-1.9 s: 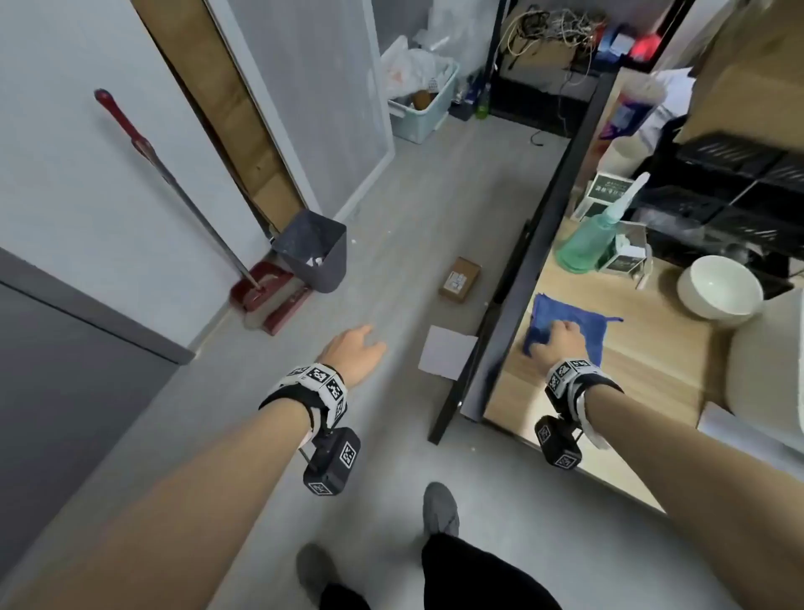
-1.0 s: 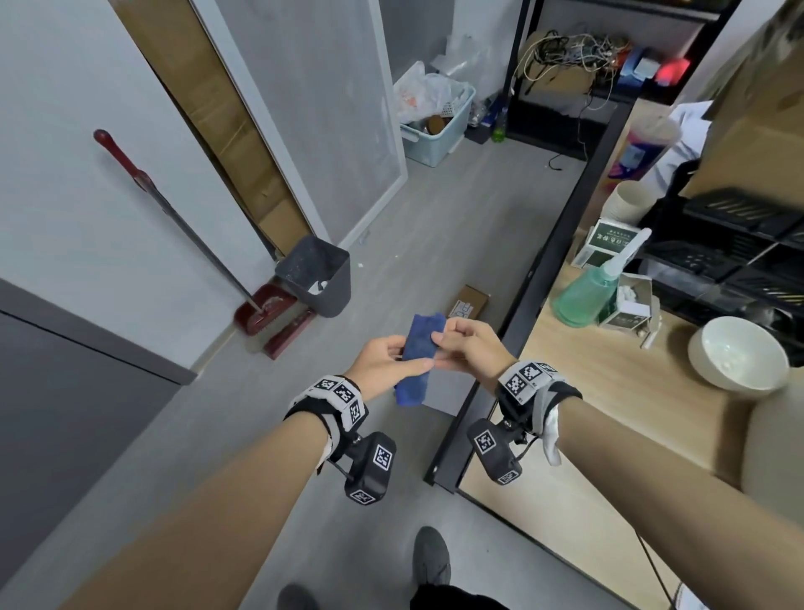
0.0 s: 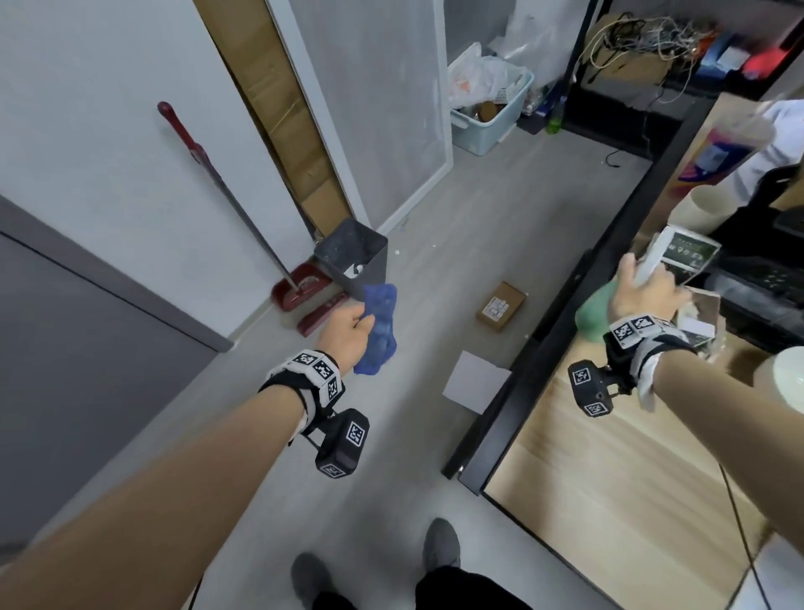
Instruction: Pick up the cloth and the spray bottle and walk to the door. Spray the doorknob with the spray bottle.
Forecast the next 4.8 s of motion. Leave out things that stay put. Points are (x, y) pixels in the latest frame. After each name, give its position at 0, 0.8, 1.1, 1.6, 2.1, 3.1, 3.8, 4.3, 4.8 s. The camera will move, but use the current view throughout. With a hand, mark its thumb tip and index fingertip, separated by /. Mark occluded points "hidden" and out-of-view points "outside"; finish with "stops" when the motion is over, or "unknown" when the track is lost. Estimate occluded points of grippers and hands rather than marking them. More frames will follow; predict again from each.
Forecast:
blue cloth: (378, 330) (63, 496) outside outside outside outside outside outside outside
green spray bottle: (605, 304) (164, 438) (23, 486) outside outside outside outside outside outside
left hand: (367, 321)/(363, 334) (70, 461)/(52, 471) outside outside outside outside outside outside outside
right hand: (638, 253)/(649, 276) (81, 447)/(84, 449) outside outside outside outside outside outside outside

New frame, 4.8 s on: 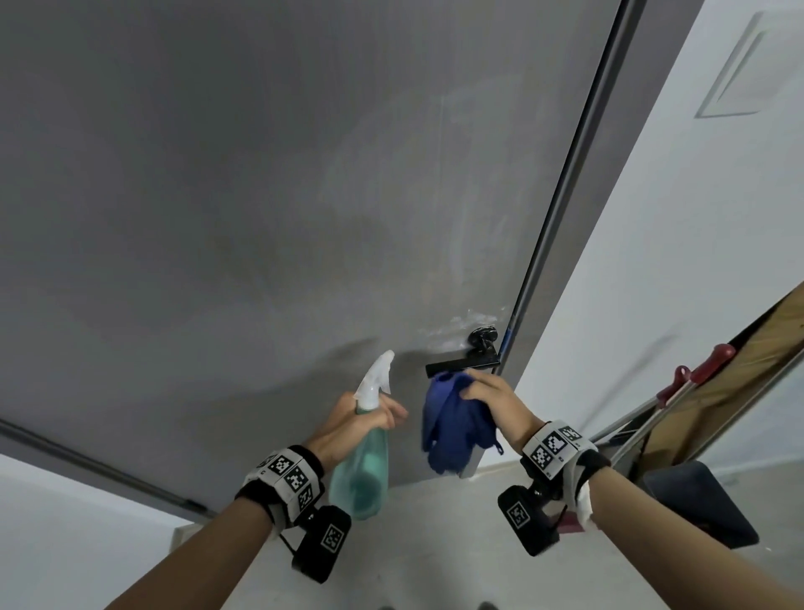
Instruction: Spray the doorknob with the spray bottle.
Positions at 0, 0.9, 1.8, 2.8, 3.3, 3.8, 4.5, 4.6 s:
blue cloth: (455, 421) (483, 409) (477, 390) (470, 392) (474, 388) (474, 378) (469, 385) (472, 392)
green spray bottle: (363, 453) (380, 464) (390, 470) (392, 471) (388, 463) (383, 460) (391, 465) (392, 469)
left hand: (393, 425)/(409, 420) (409, 428)/(418, 378) (437, 423)/(452, 404) (440, 418)/(457, 394) (437, 413)/(449, 394) (429, 420)/(430, 413) (440, 417)/(457, 394) (442, 413)/(452, 408)
right hand: (460, 392)/(448, 391) (483, 381)/(480, 400) (492, 357)/(478, 370) (480, 362)/(471, 375) (488, 358)/(478, 371) (492, 350)/(481, 359) (482, 357)/(470, 369) (482, 365)/(472, 376)

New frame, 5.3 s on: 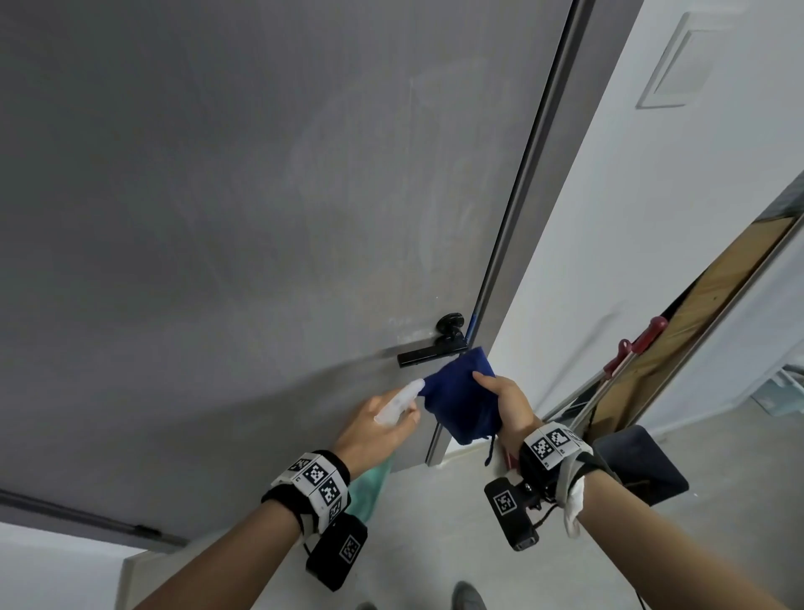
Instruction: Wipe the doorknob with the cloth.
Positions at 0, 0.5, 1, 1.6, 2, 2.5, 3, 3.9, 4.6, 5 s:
blue cloth: (461, 397) (510, 343) (457, 335) (422, 354) (484, 361) (455, 330) (453, 329) (461, 366) (453, 307) (449, 322)
green spray bottle: (372, 470) (376, 414) (388, 415) (344, 420) (379, 409) (385, 408) (385, 410) (380, 407) (375, 401) (373, 403)
left hand: (416, 411)/(425, 404) (395, 354)/(398, 351) (398, 355)/(402, 346) (359, 354)/(359, 370) (399, 347)/(397, 355) (404, 348)/(403, 354) (404, 350)/(403, 356) (409, 347)/(405, 352) (410, 354)/(400, 360) (408, 352)/(399, 359)
right hand: (470, 376)/(467, 384) (514, 332)/(504, 341) (450, 362)/(448, 334) (408, 389)/(400, 353) (493, 350)/(484, 360) (454, 347)/(452, 326) (456, 354)/(452, 328) (464, 341)/(460, 345) (432, 322)/(437, 319) (457, 334)/(452, 320)

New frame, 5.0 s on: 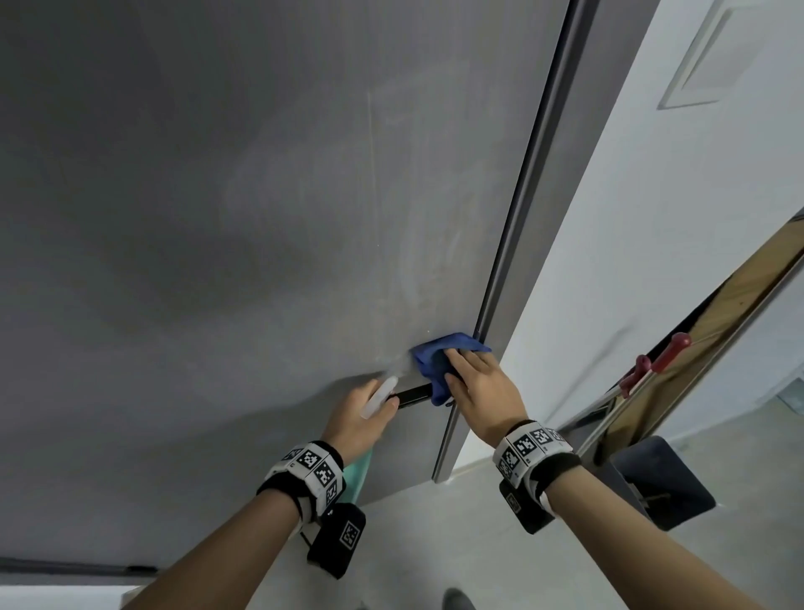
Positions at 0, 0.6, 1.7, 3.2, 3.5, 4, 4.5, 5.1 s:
blue cloth: (443, 358) (435, 364) (400, 379) (464, 367) (465, 369) (446, 417) (454, 375) (414, 356)
green spray bottle: (359, 458) (363, 461) (359, 464) (386, 447) (383, 449) (372, 459) (406, 485) (405, 454)
left hand: (397, 397)/(389, 402) (398, 398)/(393, 399) (390, 402)/(386, 411) (411, 391)/(406, 391) (413, 390)/(407, 393) (398, 395)/(396, 391) (452, 413)/(454, 413) (436, 397)/(432, 390)
right hand: (452, 374)/(447, 355) (445, 389)/(440, 367) (406, 389)/(402, 391) (459, 375)/(456, 367) (458, 379)/(458, 375) (456, 412)/(452, 414) (454, 391)/(464, 392) (414, 424)/(414, 424)

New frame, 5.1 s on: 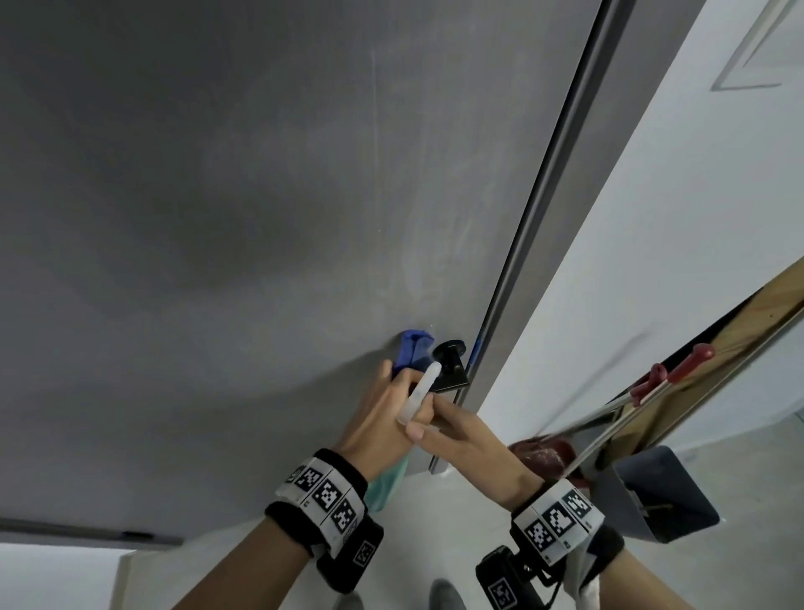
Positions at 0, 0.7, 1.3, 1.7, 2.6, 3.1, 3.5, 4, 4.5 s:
blue cloth: (413, 351) (431, 371) (379, 376) (383, 374) (370, 387) (377, 395) (381, 397) (357, 404) (382, 371)
green spray bottle: (396, 455) (442, 461) (439, 438) (412, 431) (436, 396) (433, 361) (429, 365) (454, 452) (489, 433)
left hand: (433, 397)/(430, 389) (471, 421)/(441, 362) (394, 390)/(390, 385) (397, 387)/(394, 395) (366, 392)/(377, 403) (397, 414)/(383, 403) (405, 403)/(387, 404) (365, 398)/(367, 401) (372, 391)/(368, 396)
right hand: (407, 425)/(407, 425) (473, 388)/(459, 408) (428, 363)/(423, 360) (410, 367)/(410, 355) (468, 325)/(459, 318) (457, 295)/(453, 280) (409, 332)/(403, 294) (422, 435)/(398, 395) (439, 447)/(408, 400)

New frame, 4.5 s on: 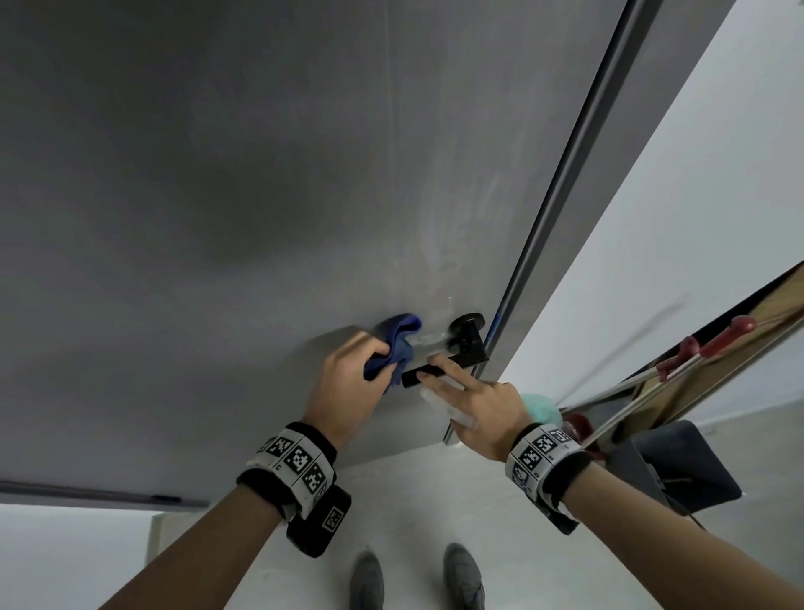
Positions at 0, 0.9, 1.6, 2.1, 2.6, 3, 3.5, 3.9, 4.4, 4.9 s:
blue cloth: (396, 346) (425, 365) (418, 358) (415, 355) (413, 346) (429, 344) (400, 343) (390, 349) (398, 339) (413, 343)
green spray bottle: (509, 410) (512, 427) (497, 415) (486, 416) (487, 409) (479, 403) (441, 393) (439, 403) (458, 421) (474, 396)
left hand: (386, 367)/(382, 372) (400, 374)/(408, 381) (393, 392)/(401, 360) (387, 367)/(396, 362) (392, 361)/(396, 351) (390, 376)/(415, 346) (376, 369)/(387, 336) (359, 390)/(370, 360) (393, 348)/(398, 333) (412, 357)/(416, 357)
right hand: (456, 423)/(424, 376) (467, 447)/(431, 392) (450, 421)/(425, 371) (469, 398)/(462, 379) (464, 396)/(463, 382) (459, 391)/(454, 369) (418, 392)/(407, 353) (409, 393)/(402, 351) (414, 396)/(408, 344) (457, 402)/(444, 356)

